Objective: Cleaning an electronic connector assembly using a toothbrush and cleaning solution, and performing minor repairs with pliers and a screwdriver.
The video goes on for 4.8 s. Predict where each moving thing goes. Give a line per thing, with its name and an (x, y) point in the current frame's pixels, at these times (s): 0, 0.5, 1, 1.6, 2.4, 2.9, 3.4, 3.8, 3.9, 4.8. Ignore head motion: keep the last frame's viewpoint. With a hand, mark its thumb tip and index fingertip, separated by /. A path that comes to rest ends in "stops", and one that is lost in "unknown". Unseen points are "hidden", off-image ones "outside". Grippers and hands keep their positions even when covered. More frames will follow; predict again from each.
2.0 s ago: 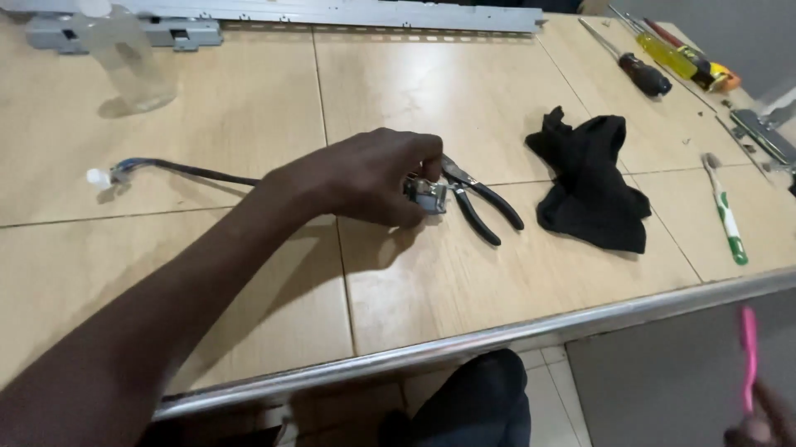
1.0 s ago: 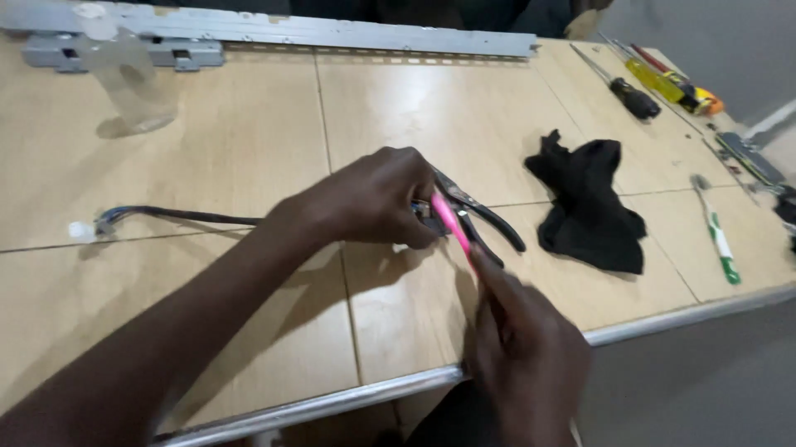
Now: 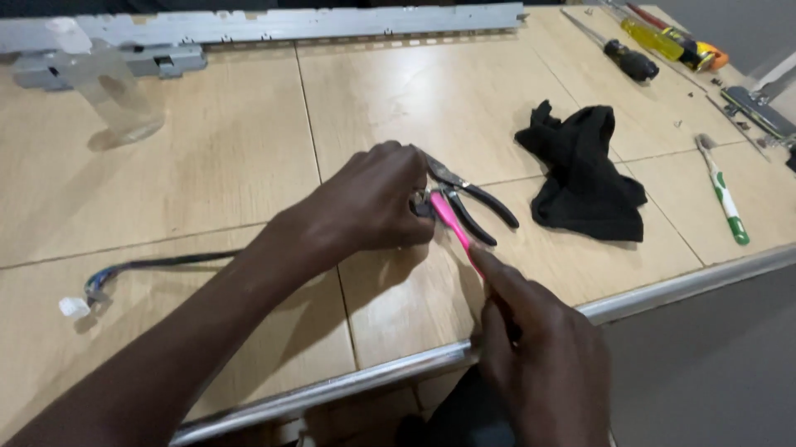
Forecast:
power connector assembly with cable: (422, 204) (420, 211) (424, 197) (443, 164) (464, 163) (460, 142) (473, 170) (475, 159) (472, 157) (466, 183)
pink toothbrush: (464, 241) (467, 246) (508, 220) (461, 190) (544, 175) (532, 188) (511, 190) (545, 168) (571, 161) (498, 157)
left hand: (430, 234)/(414, 204) (425, 226)/(416, 205) (444, 168)/(430, 196) (438, 124)/(438, 152) (453, 122)/(456, 142) (456, 134)/(459, 109) (483, 180)/(488, 162) (479, 177)/(486, 158) (487, 188)/(484, 153) (479, 203)/(474, 139)
right hand: (494, 309)/(470, 246) (516, 293)/(495, 249) (532, 269)/(522, 231) (476, 277)/(471, 211) (536, 211)/(548, 169) (539, 224)/(524, 211) (524, 222)/(522, 186) (559, 203)/(561, 164) (578, 196)/(575, 163) (475, 206)/(475, 155)

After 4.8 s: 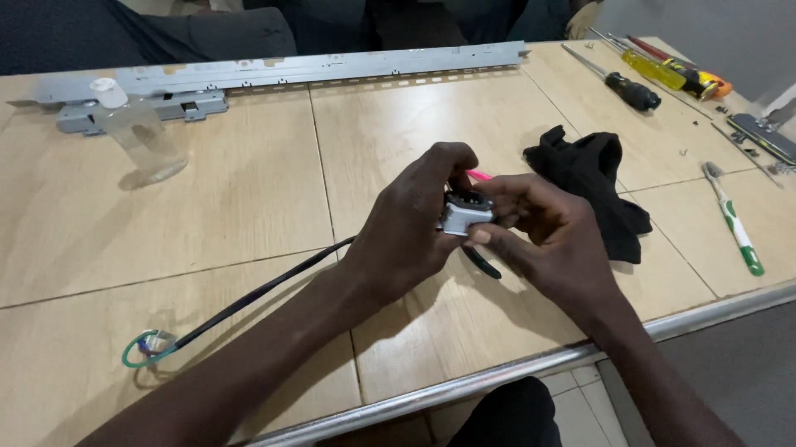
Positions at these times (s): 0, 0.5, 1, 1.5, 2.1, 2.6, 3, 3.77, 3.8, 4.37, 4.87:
power connector assembly with cable: (465, 212) (479, 215) (486, 218) (486, 221) (471, 230) (409, 208) (391, 195) (395, 208) (397, 207) (400, 213) (399, 203)
yellow-handled screwdriver: (654, 62) (654, 62) (654, 62) (654, 62) (654, 62) (654, 62) (654, 62) (654, 62) (654, 62) (638, 61) hidden
left hand: (479, 231)/(471, 171) (491, 254)/(484, 194) (472, 241)/(486, 195) (484, 254)/(487, 205) (480, 260)/(488, 199) (419, 234)/(426, 185) (408, 223)/(413, 183) (406, 256)/(417, 203) (406, 255)/(418, 203) (406, 262)/(423, 209) (407, 250)/(422, 200)
right hand: (473, 235)/(474, 185) (483, 243)/(493, 196) (489, 241)/(500, 202) (487, 243)/(501, 203) (488, 239)/(496, 207) (525, 206)/(537, 174) (564, 188)/(566, 167) outside outside/(766, 5) (646, 72)/(640, 57) unknown

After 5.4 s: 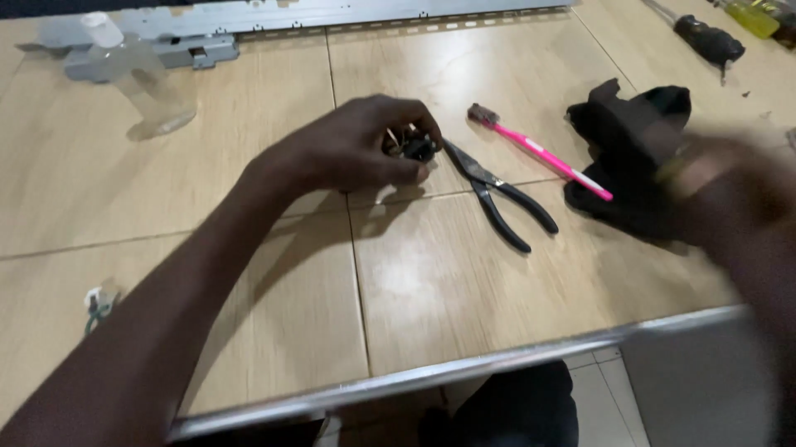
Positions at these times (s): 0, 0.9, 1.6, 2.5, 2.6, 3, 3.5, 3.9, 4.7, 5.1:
power connector assembly with cable: (410, 145) (409, 166) (413, 162) (419, 155) (416, 151) (392, 135) (397, 145) (398, 145) (401, 148) (406, 146)
yellow-handled screwdriver: hidden (517, 245) (502, 229) (504, 228) (529, 223) (506, 224) (494, 223) (496, 225) (496, 221) (486, 219)
left hand: (427, 171)/(437, 149) (413, 190)/(442, 172) (409, 188)/(443, 164) (437, 187)/(431, 143) (452, 177)/(435, 140) (441, 177)/(406, 137) (447, 173)/(411, 144) (448, 172)/(410, 145) (442, 173)/(413, 147) (439, 167)/(414, 143)

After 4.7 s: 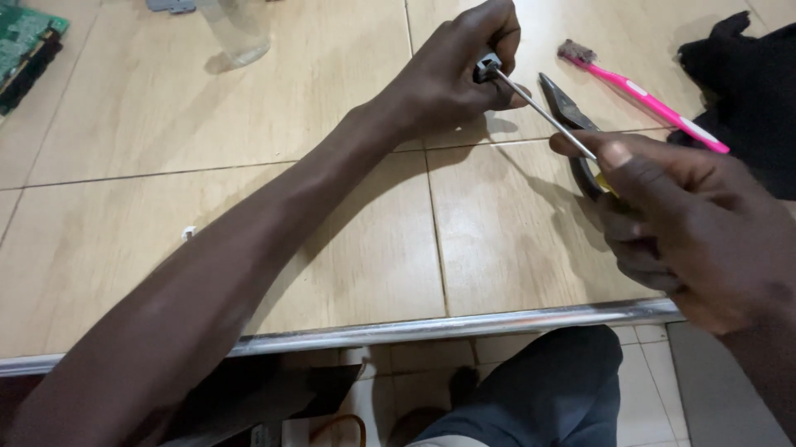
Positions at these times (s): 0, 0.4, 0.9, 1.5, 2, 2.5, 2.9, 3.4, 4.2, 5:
power connector assembly with cable: (486, 67) (490, 67) (496, 57) (497, 47) (498, 58) (488, 59) (494, 56) (493, 59) (483, 49) (489, 51)
yellow-handled screwdriver: (585, 153) (577, 148) (604, 143) (610, 135) (619, 130) (607, 136) (617, 137) (621, 135) (615, 121) (607, 148)
left hand: (527, 99)/(502, 63) (522, 94)/(502, 61) (530, 87)/(503, 46) (520, 84)/(518, 52) (518, 90)/(521, 67) (509, 86)/(499, 56) (507, 87)/(502, 57) (506, 90)/(500, 61) (500, 78)/(490, 45) (503, 82)/(494, 50)
right hand: (609, 149)/(553, 154) (589, 159)/(552, 149) (600, 159)/(586, 133) (640, 147)/(592, 126) (634, 167)/(624, 115) (621, 158)/(612, 127) (668, 146)/(632, 148) (622, 156)/(654, 81) (729, 123)/(697, 159) (623, 173)/(635, 158)

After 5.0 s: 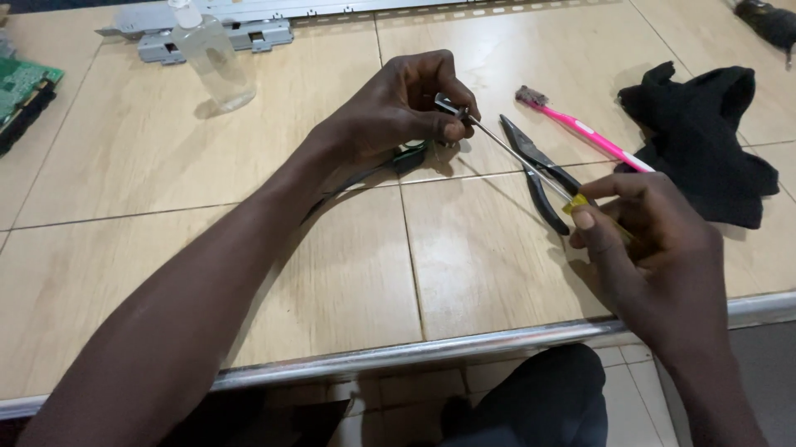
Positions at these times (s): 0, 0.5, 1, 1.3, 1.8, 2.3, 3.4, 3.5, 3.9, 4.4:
yellow-handled screwdriver: (562, 191) (539, 96) (515, 86) (498, 92) (510, 87) (588, 105) (543, 207) (537, 208) (535, 190) (530, 178)
tiny metal screw: (474, 120) (469, 110) (474, 114) (470, 119) (479, 121) (495, 171) stops
left hand: (466, 135)/(457, 107) (468, 140)/(463, 102) (468, 137)/(461, 102) (470, 137)/(463, 103) (472, 133)/(464, 103) (457, 102)/(465, 82) (469, 89)/(478, 96) (469, 83)/(477, 93) (466, 84)/(471, 93) (463, 76)/(469, 87)
right hand: (577, 214)/(587, 199) (542, 112)/(512, 131) (471, 117)/(475, 114) (460, 133)/(478, 126) (477, 117)/(488, 114) (600, 120)/(578, 123) (538, 221)/(539, 204) (534, 219)/(527, 204) (534, 205)/(524, 176) (546, 192)/(524, 157)

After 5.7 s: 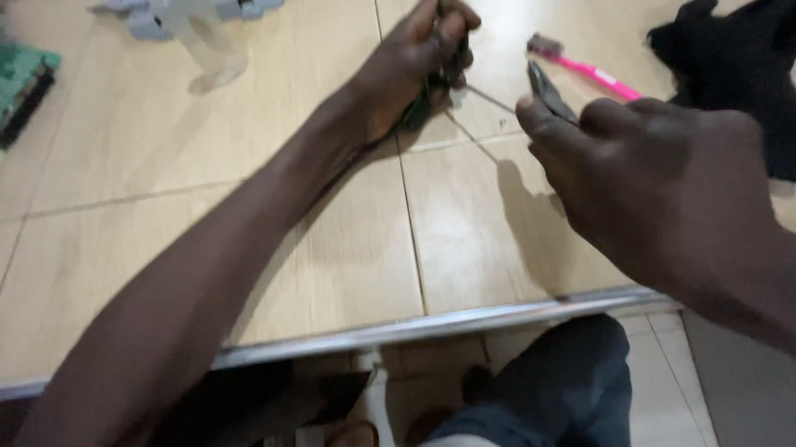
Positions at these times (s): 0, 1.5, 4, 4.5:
power connector assembly with cable: (450, 68) (445, 55) (416, 31) (415, 29)
yellow-handled screwdriver: (535, 124) (549, 95) outside outside
left hand: (457, 18)/(468, 27) (440, 4)/(449, 14) outside outside
right hand: (556, 156)/(527, 95) (557, 108)/(547, 99) outside outside

